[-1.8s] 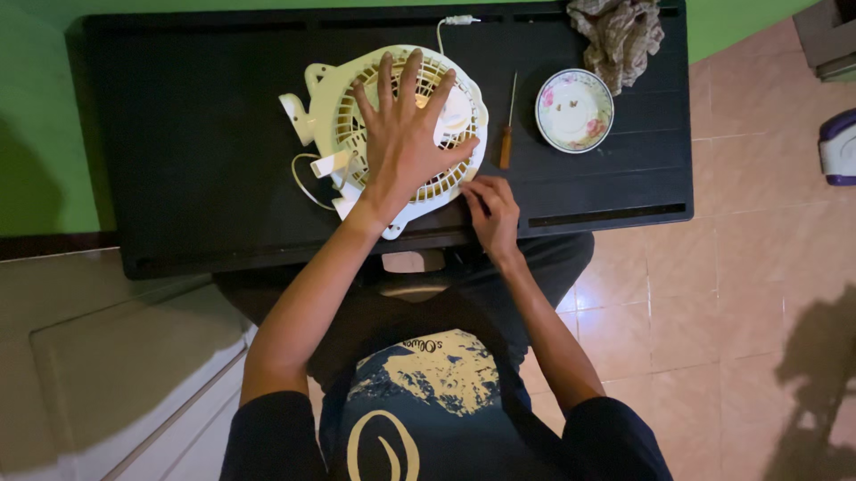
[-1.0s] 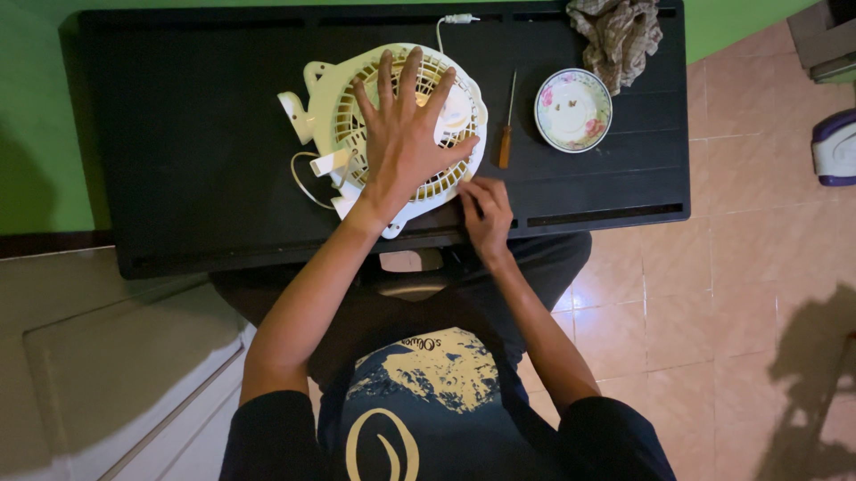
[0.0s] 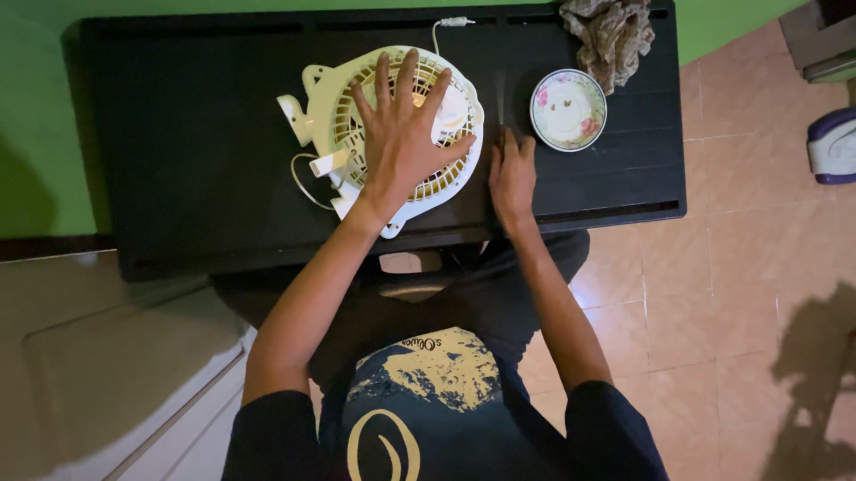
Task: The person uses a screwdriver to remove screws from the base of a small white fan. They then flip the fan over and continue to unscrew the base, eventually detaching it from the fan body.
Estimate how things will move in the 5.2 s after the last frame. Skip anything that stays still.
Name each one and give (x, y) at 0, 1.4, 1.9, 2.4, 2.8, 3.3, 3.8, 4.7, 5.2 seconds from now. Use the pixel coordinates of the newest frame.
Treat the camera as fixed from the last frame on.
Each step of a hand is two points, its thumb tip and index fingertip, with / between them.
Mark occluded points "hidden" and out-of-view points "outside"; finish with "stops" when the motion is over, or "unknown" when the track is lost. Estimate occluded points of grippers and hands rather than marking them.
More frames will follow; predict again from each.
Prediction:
screwdriver with orange handle: (502, 120) (490, 183) (464, 187) stops
right hand: (495, 147)/(505, 126) (523, 197)/(504, 176) (483, 204)/(484, 194) (484, 199)/(475, 187) (488, 203)/(468, 182) (487, 197)/(476, 187) (494, 204)/(488, 196) (495, 206)/(487, 193) (488, 210)/(485, 202)

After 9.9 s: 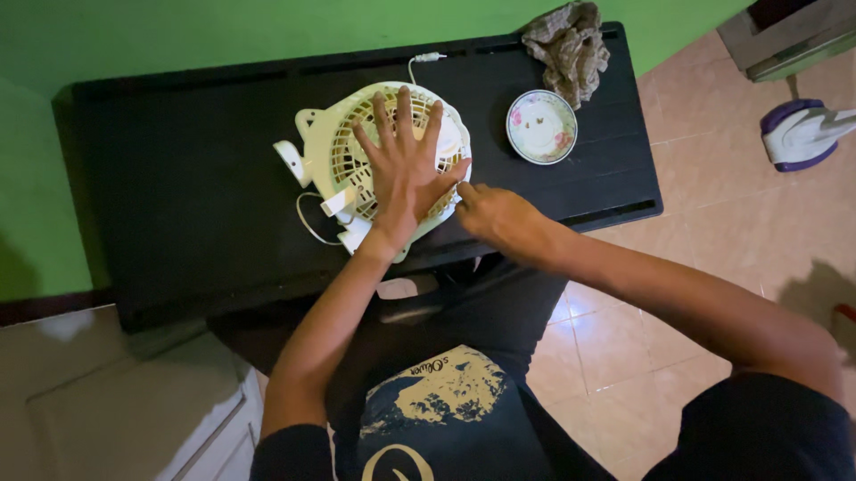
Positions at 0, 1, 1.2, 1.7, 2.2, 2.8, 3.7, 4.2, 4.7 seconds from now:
small white fan: (389, 167) (390, 170) (391, 169) (391, 169) (392, 169) (392, 167) (395, 171) (410, 163) (428, 165)
screwdriver with orange handle: (469, 206) (465, 204) (467, 203) (475, 205) (468, 203) (470, 199) (473, 193) (531, 186) (512, 168)
left hand: (469, 162)/(434, 102) (469, 164)/(434, 105) (469, 160)/(434, 101) (446, 165)/(425, 110) (449, 163)/(424, 109) (448, 160)/(424, 104) (442, 161)/(421, 111) (470, 182)/(443, 117) (487, 172)/(452, 120)
right hand: (483, 223)/(473, 214) (490, 226)/(478, 212) (485, 225)/(488, 223) (491, 217)/(487, 214) (488, 220)/(476, 208) (477, 228)/(474, 222) (476, 203)/(489, 207) (539, 200)/(533, 186) (504, 195)/(507, 173)

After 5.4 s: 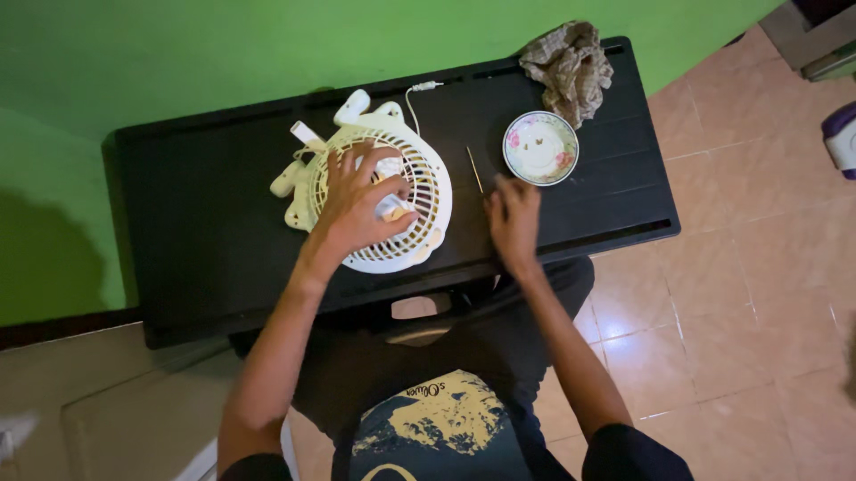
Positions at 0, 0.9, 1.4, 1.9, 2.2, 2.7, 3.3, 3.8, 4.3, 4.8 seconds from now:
screwdriver with orange handle: (481, 191) (481, 191) (481, 191) (481, 191) (481, 191) (481, 191) (504, 189) (490, 190) (466, 195) (469, 194)
small metal screw: (526, 144) hidden hidden (448, 182) (450, 181) (448, 189) hidden hidden hidden hidden
left hand: (412, 219)/(400, 199) (417, 211)/(408, 185) (414, 203)/(408, 178) (418, 206)/(412, 179) (420, 210)/(416, 182) (425, 211)/(420, 186) (423, 215)/(387, 144) (412, 201)/(391, 144) (421, 203)/(402, 146) (423, 203)/(403, 147)
right hand: (495, 196)/(499, 176) (525, 157)/(529, 152) (480, 170)/(477, 170) (445, 178)/(445, 172) (445, 180)/(445, 177) (455, 199)/(447, 190) (512, 198)/(510, 185) (517, 194)/(493, 181) (484, 205)/(470, 195) (488, 197)/(492, 199)

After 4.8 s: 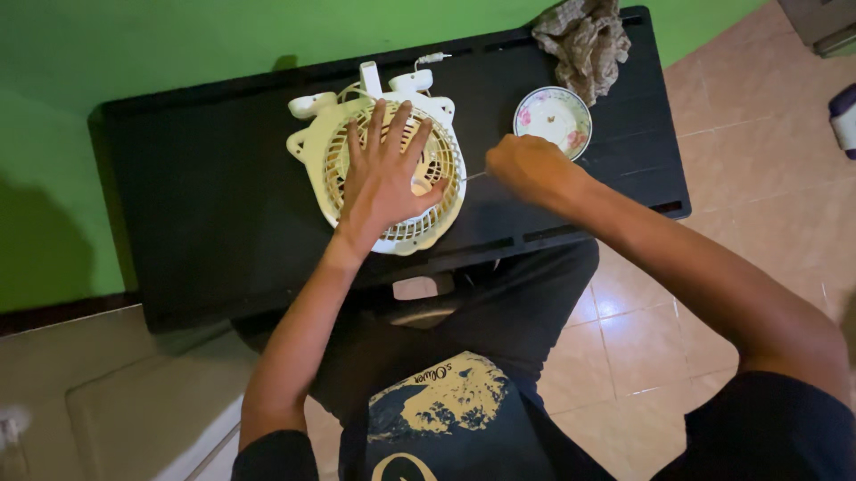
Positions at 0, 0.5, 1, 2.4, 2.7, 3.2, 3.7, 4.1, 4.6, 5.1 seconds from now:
left hand: (443, 180)/(423, 120) (445, 181)/(426, 120) (447, 183)/(426, 122) (447, 184)/(430, 121) (448, 188)/(429, 124) (449, 186)/(431, 122) (448, 187)/(429, 123) (452, 188)/(431, 124) (455, 193)/(432, 126) (454, 196)/(433, 128)
right hand: (507, 175)/(511, 177) (505, 183)/(499, 182) (488, 179)/(487, 175) (492, 184)/(488, 178) (491, 180)/(487, 174) (493, 184)/(487, 180) (485, 176)/(480, 178) (495, 178)/(491, 172) (500, 180)/(500, 180) (501, 186)/(506, 184)

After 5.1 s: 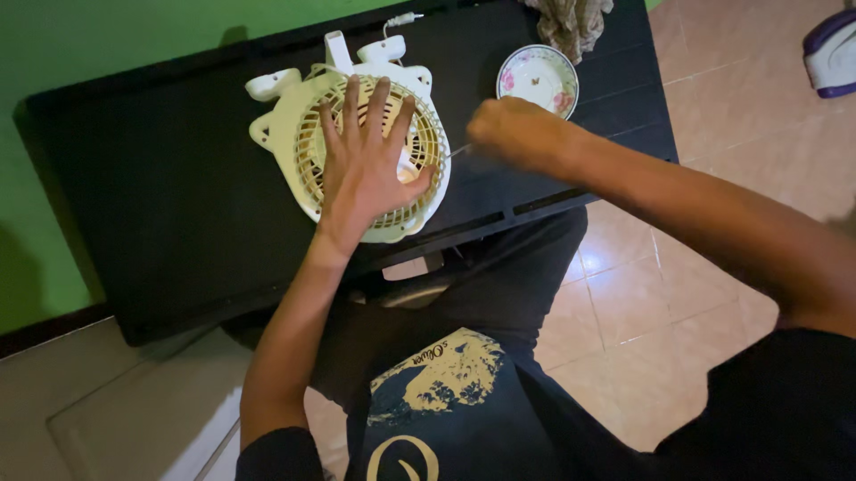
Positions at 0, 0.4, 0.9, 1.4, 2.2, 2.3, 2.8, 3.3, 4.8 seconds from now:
right hand: (481, 156)/(487, 153) (479, 150)/(471, 144) (472, 148)/(481, 149) (494, 157)/(498, 155) (495, 147)/(498, 144) (491, 147)/(494, 143) (482, 153)/(469, 143) (474, 144)/(493, 140) (495, 148)/(493, 151)

